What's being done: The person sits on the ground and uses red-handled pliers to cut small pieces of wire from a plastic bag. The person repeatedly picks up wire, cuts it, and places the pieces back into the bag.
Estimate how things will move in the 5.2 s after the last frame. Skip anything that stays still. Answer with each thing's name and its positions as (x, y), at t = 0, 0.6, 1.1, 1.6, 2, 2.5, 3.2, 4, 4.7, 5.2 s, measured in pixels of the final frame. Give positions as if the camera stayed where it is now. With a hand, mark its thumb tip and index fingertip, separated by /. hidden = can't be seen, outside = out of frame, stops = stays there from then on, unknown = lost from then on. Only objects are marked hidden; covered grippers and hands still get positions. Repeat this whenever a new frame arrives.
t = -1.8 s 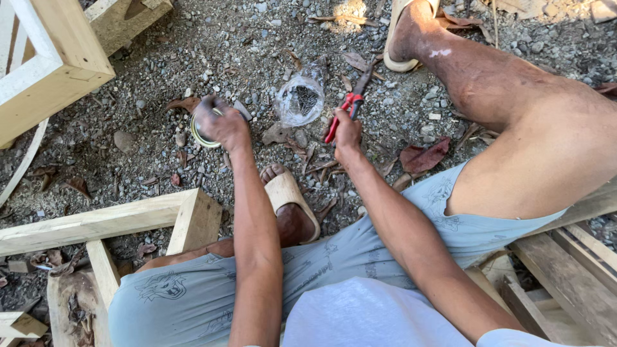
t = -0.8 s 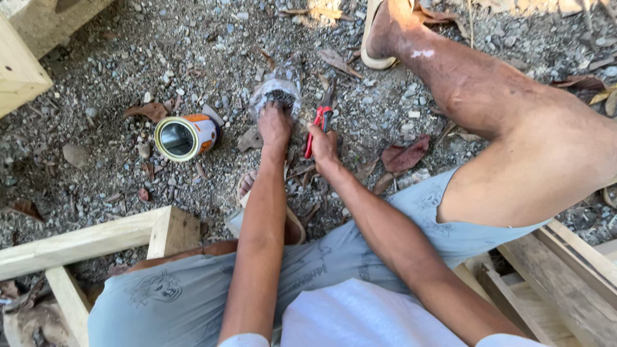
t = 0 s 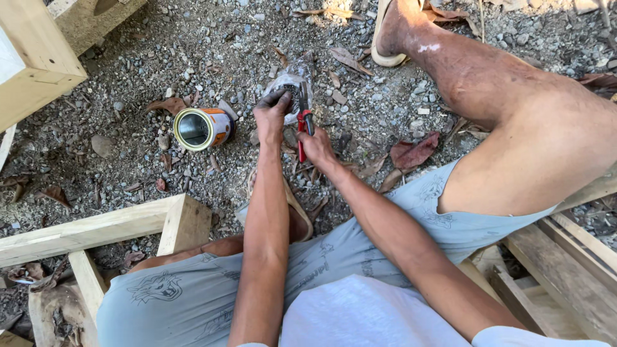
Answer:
red-handled pliers: (305, 119) (302, 121) (304, 122) (307, 116) (338, 106) (335, 109) (328, 110) (298, 124) stops
left hand: (288, 96)/(286, 91) (293, 99)/(293, 94) (295, 100)/(296, 96) (289, 94)/(290, 89) (191, 136)/(183, 135) (296, 104)/(293, 102) (282, 103)/(280, 99) (286, 105)/(283, 96) (284, 109)/(279, 104) (283, 111)/(278, 106)
right hand: (299, 132)/(299, 137) (298, 137)/(299, 134) (298, 134)/(294, 143) (303, 126)/(300, 136) (328, 111)/(322, 120) (324, 115)/(323, 118) (318, 118)/(317, 120) (293, 140)/(297, 142) (294, 146)/(296, 140) (294, 143)/(297, 132)

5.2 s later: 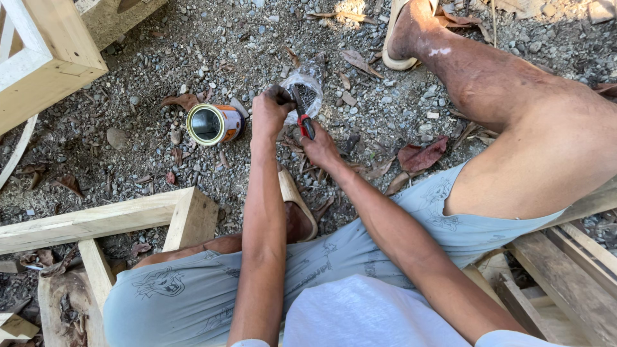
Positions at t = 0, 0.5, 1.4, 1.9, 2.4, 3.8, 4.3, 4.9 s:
red-handled pliers: (304, 120) (307, 120) (331, 106) (339, 102) (326, 108) (312, 116) (315, 114) (311, 115)
left hand: (292, 105)/(288, 99) (294, 105)/(289, 98) (224, 108)/(214, 108) (305, 102)/(295, 102) (298, 102)/(295, 94) (304, 95)/(302, 95) stops
right hand: (302, 137)/(306, 126) (305, 135)/(309, 139) (323, 119)/(320, 119) (329, 114)/(328, 114) (319, 124)/(320, 122) (309, 134)/(309, 129) (310, 131)/(312, 130) (306, 132)/(307, 129)

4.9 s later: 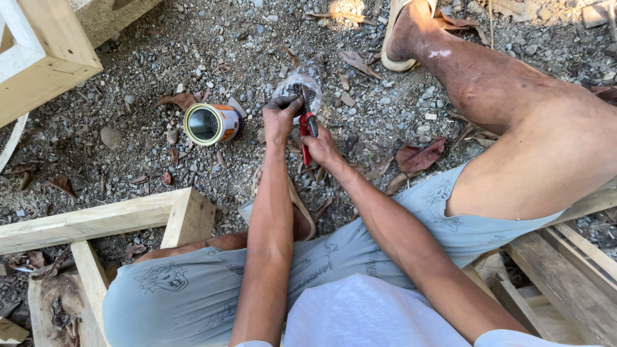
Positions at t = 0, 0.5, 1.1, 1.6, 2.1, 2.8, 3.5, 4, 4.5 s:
red-handled pliers: (308, 120) (307, 123) (354, 103) (339, 111) (320, 106) (305, 115) (306, 123) (330, 129) (355, 134)
left hand: (300, 100)/(298, 98) (301, 101)/(300, 99) (226, 100)/(222, 96) (207, 126)/(200, 123) (268, 89)/(266, 83) (294, 97)/(292, 92) (297, 101)/(294, 98) (332, 104)/(328, 92) (129, 54)/(133, 53)
right hand: (303, 137)/(303, 134) (301, 134)/(298, 141) (343, 108)/(339, 116) (328, 114)/(324, 122) (310, 119)/(311, 120) (303, 135)/(304, 133) (303, 136)/(300, 138) (322, 136)/(325, 129) (352, 136)/(341, 144)

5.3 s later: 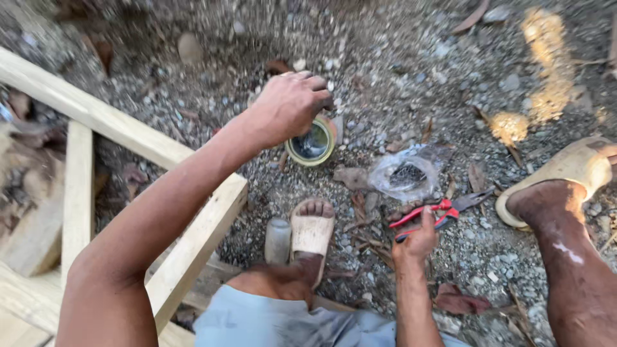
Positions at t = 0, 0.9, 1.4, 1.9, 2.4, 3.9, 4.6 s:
red-handled pliers: (443, 211) (477, 278) (426, 218) (381, 197) (380, 191) (387, 193) (416, 204)
left hand: (316, 113)/(323, 105) (388, 158)/(389, 159) (385, 152)/(383, 145) (391, 157)/(388, 148) (391, 174)/(392, 168) (392, 177)/(393, 175) (350, 140)/(346, 134)
right hand: (430, 206)/(419, 204) (456, 280)/(461, 265) (414, 216)/(410, 212) (373, 202)/(375, 202) (365, 202)/(367, 203) (377, 198)/(367, 206) (405, 201)/(395, 205)

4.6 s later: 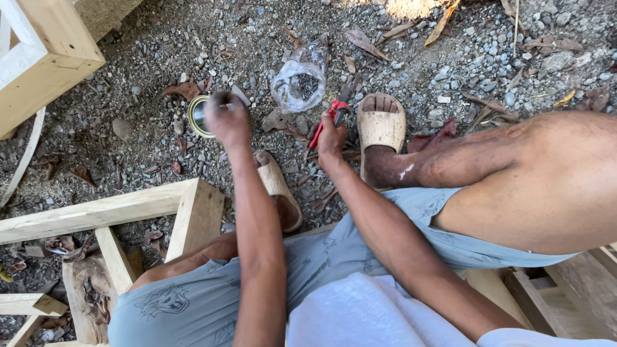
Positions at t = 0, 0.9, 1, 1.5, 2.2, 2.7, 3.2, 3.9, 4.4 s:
red-handled pliers: (335, 110) (324, 110) (319, 111) (306, 117) (311, 125) (302, 120) (302, 118) (305, 119) (320, 113)
left hand: (236, 98)/(232, 96) (299, 93)/(299, 89) (298, 93)/(298, 89) (297, 98)/(297, 94) (293, 100)/(295, 98) (290, 96)/(289, 93) (290, 100)/(291, 97) (296, 100)/(296, 98) (260, 88)/(259, 87)
right hand: (325, 114)/(320, 124) (315, 120)/(316, 125) (311, 124)/(312, 130) (301, 134)/(305, 134) (304, 133)/(303, 138) (298, 139)/(296, 135) (298, 139)/(300, 133) (298, 130)/(298, 141) (312, 120)/(312, 132)

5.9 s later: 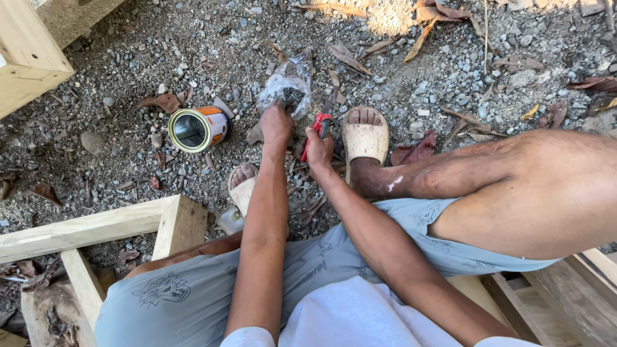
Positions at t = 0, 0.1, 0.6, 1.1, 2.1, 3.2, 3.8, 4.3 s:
red-handled pliers: (320, 123) (318, 124) (313, 128) (294, 132) (292, 133) (318, 123) (320, 125) (330, 121)
left hand: (288, 109)/(287, 105) (287, 110)/(287, 107) (284, 115)/(282, 112) (281, 111)/(281, 104) (281, 116)/(285, 112) (276, 98)/(277, 95) (209, 116)/(203, 116) (287, 110)/(279, 109)
right hand: (309, 129)/(310, 136) (307, 130)/(308, 137) (302, 135)/(303, 146) (288, 147)/(288, 147) (287, 147)/(286, 146) (309, 127)/(309, 139) (310, 128)/(307, 137) (317, 124)/(313, 134)

